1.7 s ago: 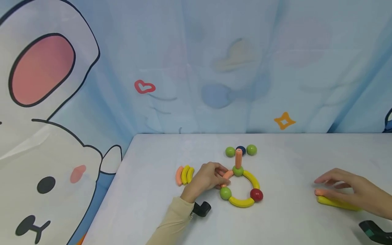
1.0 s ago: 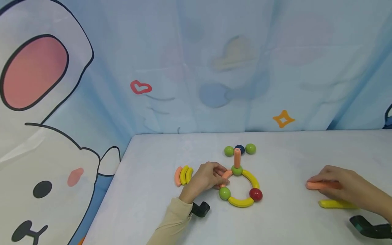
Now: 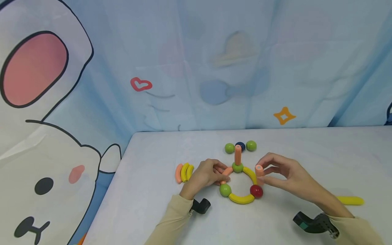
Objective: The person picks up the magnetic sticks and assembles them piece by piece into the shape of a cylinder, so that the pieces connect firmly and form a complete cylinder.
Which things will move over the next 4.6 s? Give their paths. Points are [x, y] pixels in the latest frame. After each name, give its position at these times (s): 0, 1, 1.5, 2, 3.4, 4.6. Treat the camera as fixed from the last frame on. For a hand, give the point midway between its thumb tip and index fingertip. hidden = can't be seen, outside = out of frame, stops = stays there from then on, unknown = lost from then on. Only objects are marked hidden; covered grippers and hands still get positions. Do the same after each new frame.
pink straight magnetic stick: [260, 175] [260, 182] stops
yellow straight magnetic stick: [347, 201] [347, 201] [347, 201] [338, 200] [228, 158] [221, 182]
right hand: [266, 172] [267, 178] [282, 177] [328, 195] [236, 159] [228, 180]

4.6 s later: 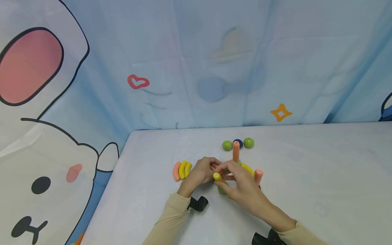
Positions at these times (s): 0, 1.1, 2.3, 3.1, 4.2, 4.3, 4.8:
left hand: [231, 169] [235, 170] [235, 171] [227, 163] [235, 179] [235, 179] [233, 175]
right hand: [226, 177] [248, 146] [245, 156] [273, 164] [263, 181] [263, 181] [268, 150]

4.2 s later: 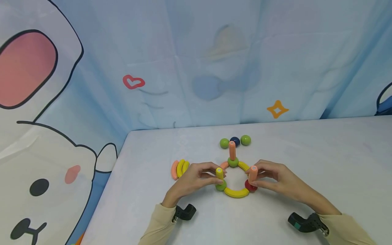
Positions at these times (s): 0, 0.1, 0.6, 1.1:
left hand: [232, 177] [232, 177] [230, 172] [225, 156]
right hand: [259, 178] [260, 178] [264, 147] [240, 154]

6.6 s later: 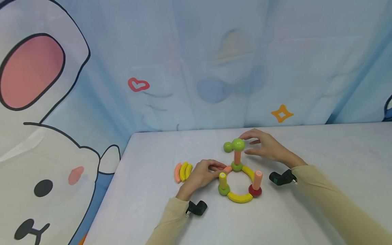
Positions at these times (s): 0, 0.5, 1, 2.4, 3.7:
dark blue magnetic ball: hidden [245, 148] [260, 154] [261, 166] [260, 170]
right hand: [251, 145] [250, 151] [266, 154] [268, 167] [272, 173]

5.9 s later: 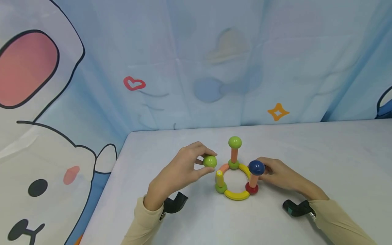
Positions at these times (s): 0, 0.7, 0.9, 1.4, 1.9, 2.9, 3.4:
green magnetic ball: [210, 161] [218, 171] stops
yellow curved magnetic stick: hidden hidden hidden hidden [187, 175] [198, 174] [210, 150]
left hand: [225, 164] [234, 173] [234, 173] [233, 169] [205, 156] [212, 173] [225, 147]

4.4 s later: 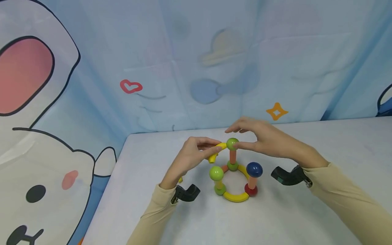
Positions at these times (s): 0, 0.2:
right hand: [240, 142] [234, 156]

